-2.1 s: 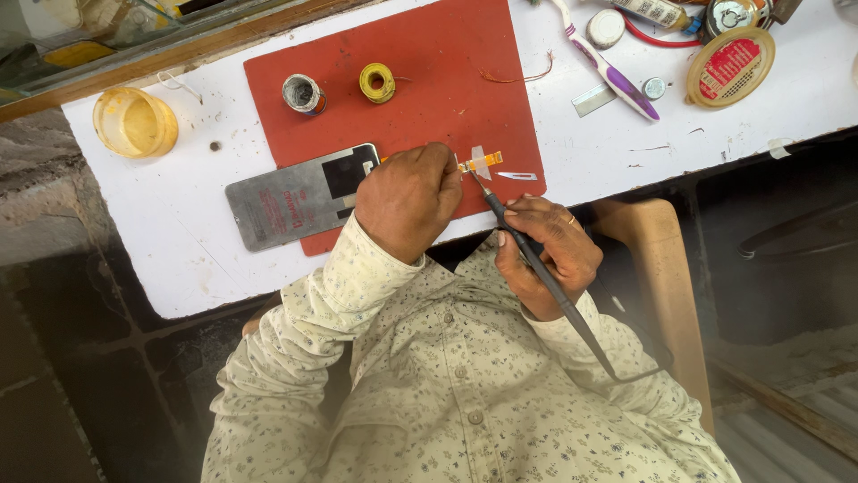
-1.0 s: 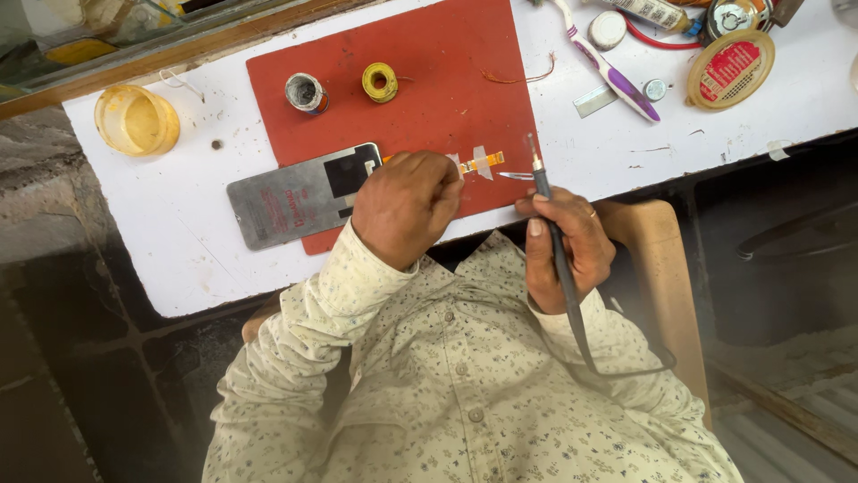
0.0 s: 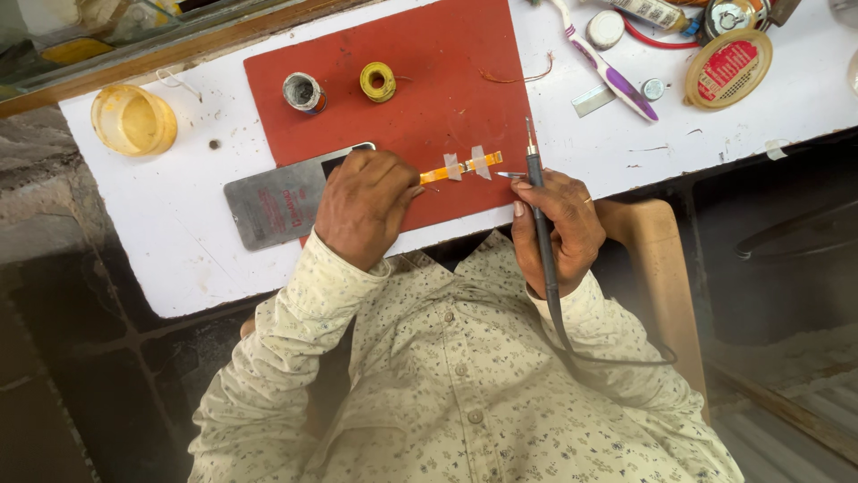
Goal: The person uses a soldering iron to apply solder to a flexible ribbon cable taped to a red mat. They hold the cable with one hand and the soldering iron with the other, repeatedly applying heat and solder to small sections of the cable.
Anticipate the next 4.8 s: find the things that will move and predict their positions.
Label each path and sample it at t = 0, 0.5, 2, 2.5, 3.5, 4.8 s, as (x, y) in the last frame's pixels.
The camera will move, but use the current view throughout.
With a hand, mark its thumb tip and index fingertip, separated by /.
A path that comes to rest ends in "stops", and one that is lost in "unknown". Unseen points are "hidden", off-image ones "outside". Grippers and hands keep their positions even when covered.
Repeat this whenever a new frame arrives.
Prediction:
soldering iron: (543, 231) (537, 220) (522, 230) (524, 231) (561, 266) (551, 273)
left hand: (421, 191)/(411, 183) (415, 194)/(405, 191) (429, 217)/(438, 209) (443, 214)/(443, 201) (453, 185)/(446, 180) (456, 185)/(447, 179)
right hand: (517, 200)/(520, 186) (514, 187)/(518, 171) (506, 196)/(502, 184) (509, 197)/(504, 185) (530, 235)/(532, 210) (511, 236)/(522, 218)

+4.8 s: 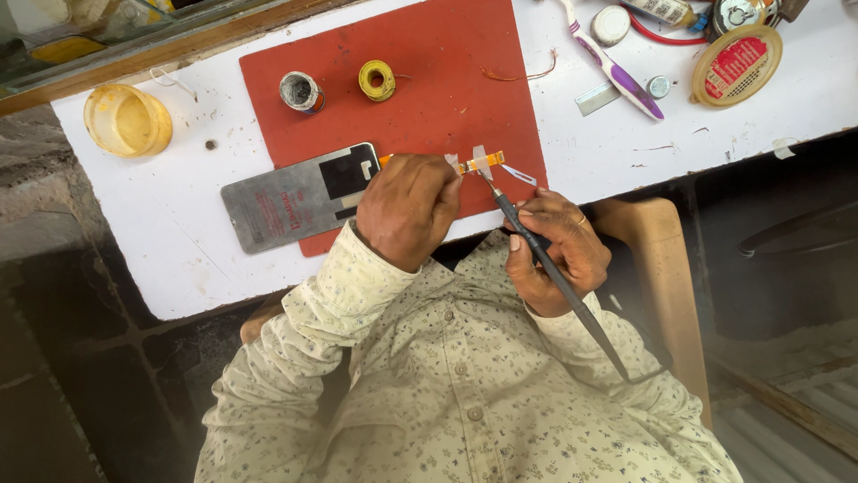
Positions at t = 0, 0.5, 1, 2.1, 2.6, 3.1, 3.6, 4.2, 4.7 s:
left hand: (457, 182)/(448, 176) (453, 179)/(445, 168) (440, 191)/(428, 178) (458, 180)/(449, 174) stops

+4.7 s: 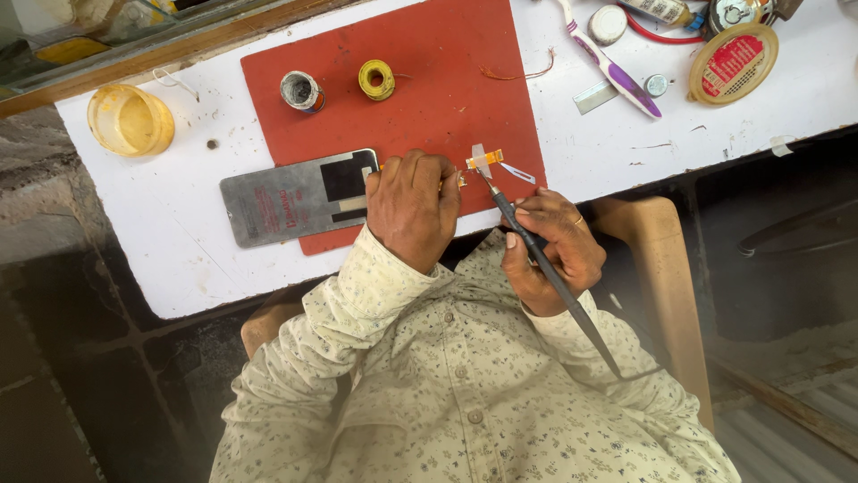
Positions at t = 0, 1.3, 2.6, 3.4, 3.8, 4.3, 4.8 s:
soldering iron: (548, 268) (549, 226) (530, 190) stops
left hand: (454, 181)/(446, 173) (452, 189)/(444, 171) (356, 228)/(332, 136) (359, 212)/(343, 136) (415, 223)/(392, 147) (408, 204)/(378, 133) (381, 207)/(365, 134)
right hand: (506, 228)/(518, 214) (524, 201)/(523, 176) (507, 170)/(506, 143) stops

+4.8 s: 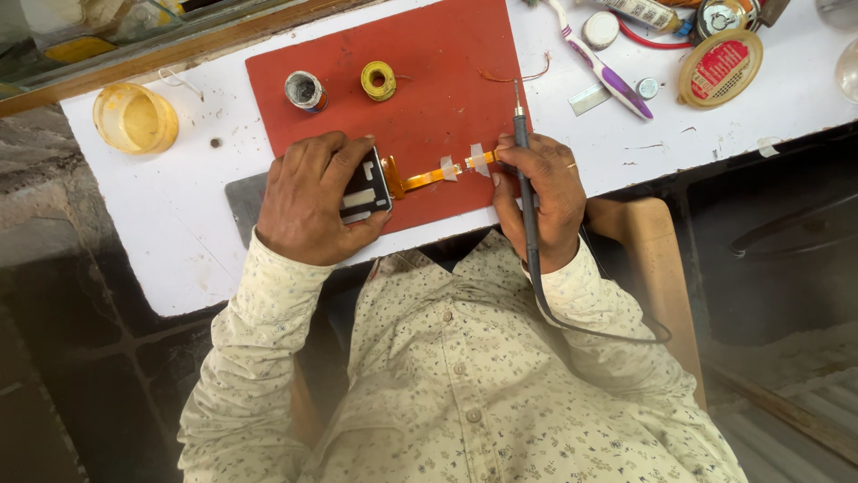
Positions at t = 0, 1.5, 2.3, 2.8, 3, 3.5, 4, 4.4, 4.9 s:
left hand: (379, 210)/(364, 138) (388, 213)/(371, 152) (382, 221)/(360, 152) (381, 219)/(361, 148) (382, 217)/(362, 146) (442, 188)/(441, 161) (439, 187)/(440, 180) (438, 185)/(444, 176) (428, 190)/(443, 178)

